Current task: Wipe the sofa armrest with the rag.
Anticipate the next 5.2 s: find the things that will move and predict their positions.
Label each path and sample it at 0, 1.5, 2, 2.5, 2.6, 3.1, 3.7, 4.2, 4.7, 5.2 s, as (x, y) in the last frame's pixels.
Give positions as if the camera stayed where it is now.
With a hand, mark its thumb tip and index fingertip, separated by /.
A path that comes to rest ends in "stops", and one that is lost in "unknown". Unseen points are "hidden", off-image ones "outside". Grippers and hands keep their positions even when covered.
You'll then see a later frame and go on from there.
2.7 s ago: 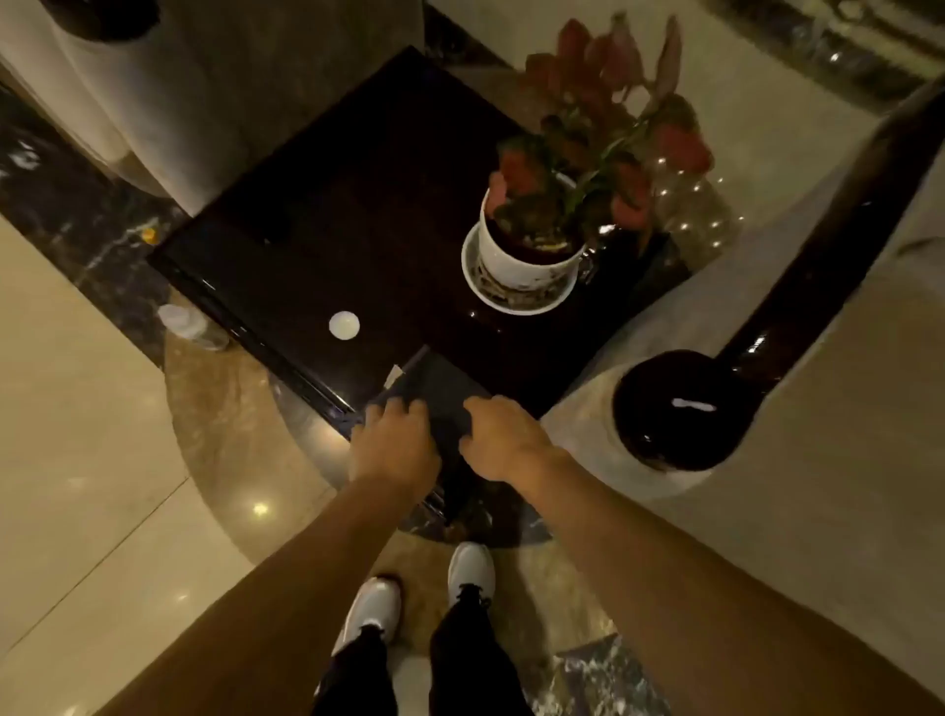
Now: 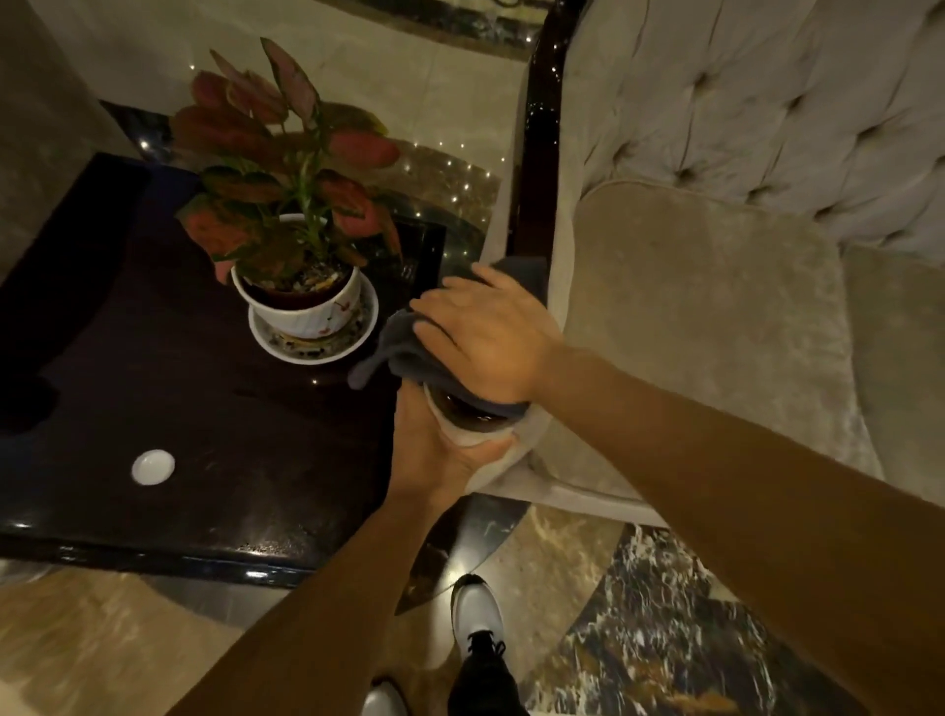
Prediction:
dark gray rag: (450, 343) outside outside outside outside outside outside outside outside outside
left hand: (513, 440)/(443, 366) (556, 62)/(526, 25) outside outside outside outside outside outside outside outside
right hand: (423, 328)/(421, 321) outside outside outside outside outside outside outside outside outside

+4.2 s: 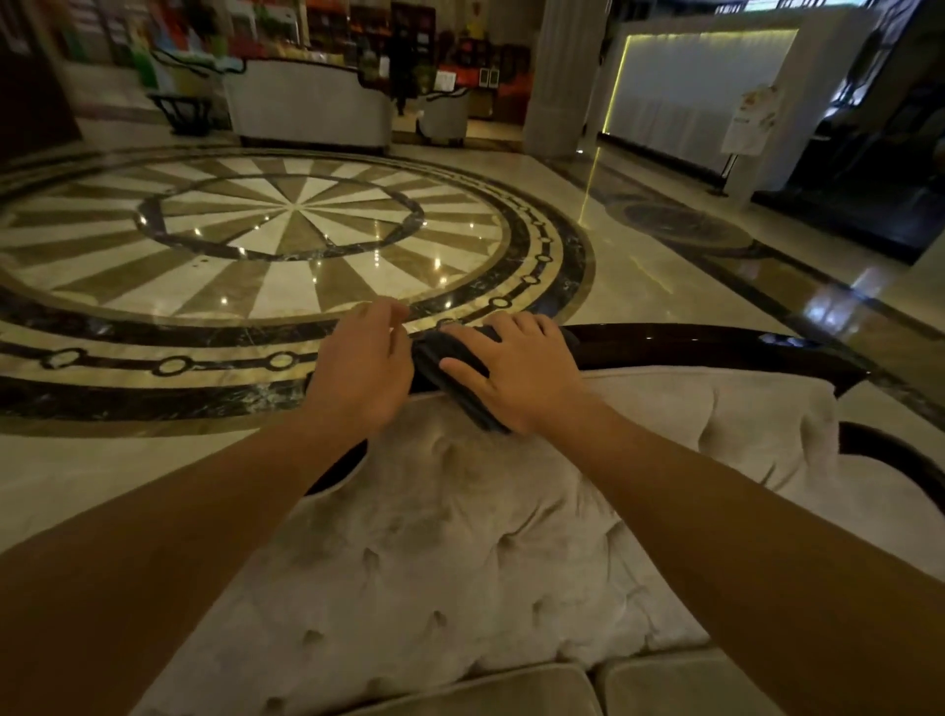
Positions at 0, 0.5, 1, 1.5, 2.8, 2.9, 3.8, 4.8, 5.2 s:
dark gray rag: (480, 366) (690, 352) (779, 359) (825, 382) outside outside outside outside outside
left hand: (400, 322)/(406, 311) (633, 316)/(608, 335) (762, 328)/(722, 334) (880, 344)/(837, 345) outside outside outside outside outside
right hand: (448, 356)/(453, 325) (684, 335)/(665, 315) (790, 338)/(761, 325) (857, 360)/(817, 359) outside outside outside outside outside

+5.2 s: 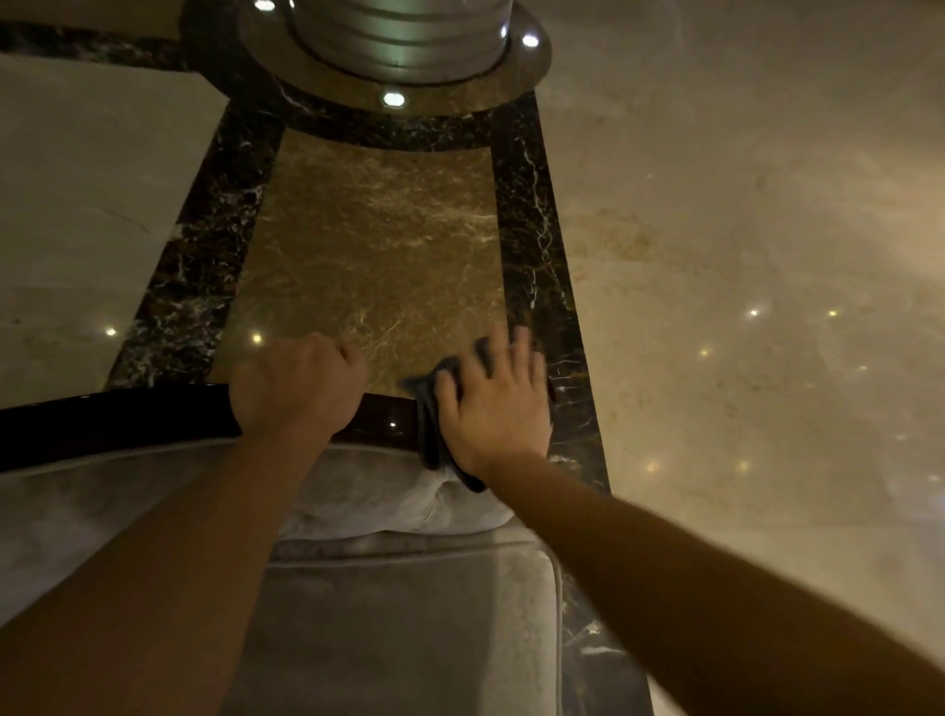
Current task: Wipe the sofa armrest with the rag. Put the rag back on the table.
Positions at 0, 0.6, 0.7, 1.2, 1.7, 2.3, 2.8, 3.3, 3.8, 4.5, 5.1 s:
dark gray rag: (465, 410) (498, 391) (499, 391) (490, 404) (443, 413) (491, 400) (535, 590) hidden hidden hidden hidden
left hand: (339, 336)/(325, 387) (340, 334)/(323, 384) (342, 334)/(321, 387) (344, 337)/(326, 387) (340, 335)/(320, 383) (341, 344)/(321, 392) (503, 558)/(489, 561) unknown
right hand: (444, 371)/(462, 342) (531, 365)/(527, 368) (523, 347)/(516, 369) (513, 380)/(533, 358) (426, 361)/(471, 404) (500, 378)/(531, 359) (518, 603)/(534, 554) unknown

